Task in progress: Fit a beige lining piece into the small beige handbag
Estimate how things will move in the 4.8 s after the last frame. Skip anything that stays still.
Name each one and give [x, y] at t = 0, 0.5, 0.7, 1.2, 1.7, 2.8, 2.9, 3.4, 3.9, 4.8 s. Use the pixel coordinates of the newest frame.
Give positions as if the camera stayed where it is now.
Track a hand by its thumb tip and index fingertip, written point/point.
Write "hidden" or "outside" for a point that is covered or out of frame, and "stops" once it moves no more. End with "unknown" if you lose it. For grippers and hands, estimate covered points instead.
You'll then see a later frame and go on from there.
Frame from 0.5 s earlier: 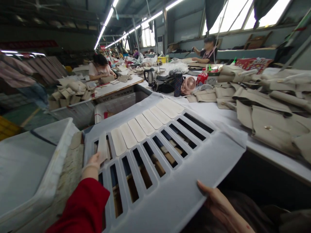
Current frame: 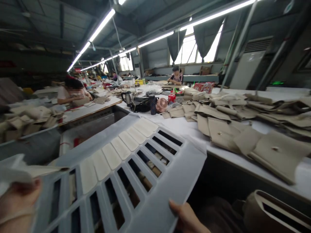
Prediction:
small beige handbag: [277, 217] [277, 217] [277, 217] [277, 217] [277, 217] outside outside outside outside outside
beige lining piece: [102, 166] [150, 138] [213, 160] outside outside outside outside outside outside outside
right hand: [170, 199]/[168, 198] [184, 186]/[187, 194] [251, 182]/[239, 172] unknown

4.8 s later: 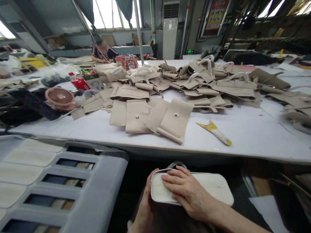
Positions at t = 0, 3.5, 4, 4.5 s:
small beige handbag: [187, 195] [199, 179] [193, 179] [199, 183]
beige lining piece: [190, 189] [204, 186] [196, 184] [203, 187]
left hand: [148, 180]/[155, 171] [224, 210]/[225, 193] [219, 197]/[224, 198] [225, 191]/[225, 192]

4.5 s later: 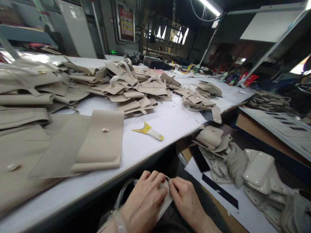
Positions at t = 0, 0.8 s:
left hand: [165, 198]/[165, 199] [160, 178]/[165, 181]

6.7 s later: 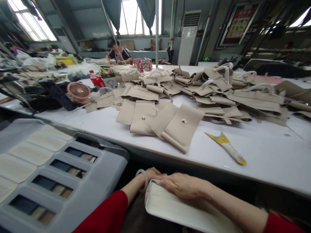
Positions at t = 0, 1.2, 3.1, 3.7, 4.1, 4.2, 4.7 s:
small beige handbag: [187, 214] [187, 212] [181, 203] [185, 211] stops
beige lining piece: [187, 210] [187, 211] [180, 205] [184, 214] [184, 214] [184, 212] [188, 211]
left hand: [167, 171]/[165, 177] [178, 189]/[176, 183] [217, 229]/outside [217, 232]/outside [201, 228]/[197, 232] [195, 227]/[190, 230] [173, 221]/[170, 223]
right hand: [162, 183]/[154, 179] [182, 192]/[177, 185] [234, 232]/[223, 231] outside outside outside outside/[179, 226]

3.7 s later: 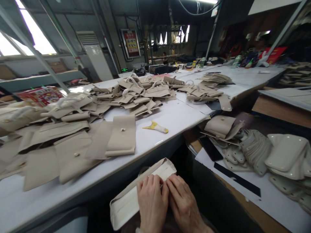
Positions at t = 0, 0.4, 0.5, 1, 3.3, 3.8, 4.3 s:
small beige handbag: [141, 193] [141, 194] [141, 194] [141, 195] [145, 196] [152, 179] [159, 169]
beige lining piece: [141, 195] [141, 195] [141, 194] [142, 191] [146, 192] [153, 180] [161, 170]
left hand: [162, 182]/[163, 187] [154, 191]/[155, 196] [151, 194]/[151, 200] [136, 209]/[136, 212] [98, 172]/[112, 171] [177, 145]/[180, 169] [177, 161]/[176, 171]
right hand: [172, 193]/[166, 181] [163, 204]/[157, 190] [159, 209]/[153, 194] [148, 224]/[139, 207] [179, 171]/[175, 178] unknown

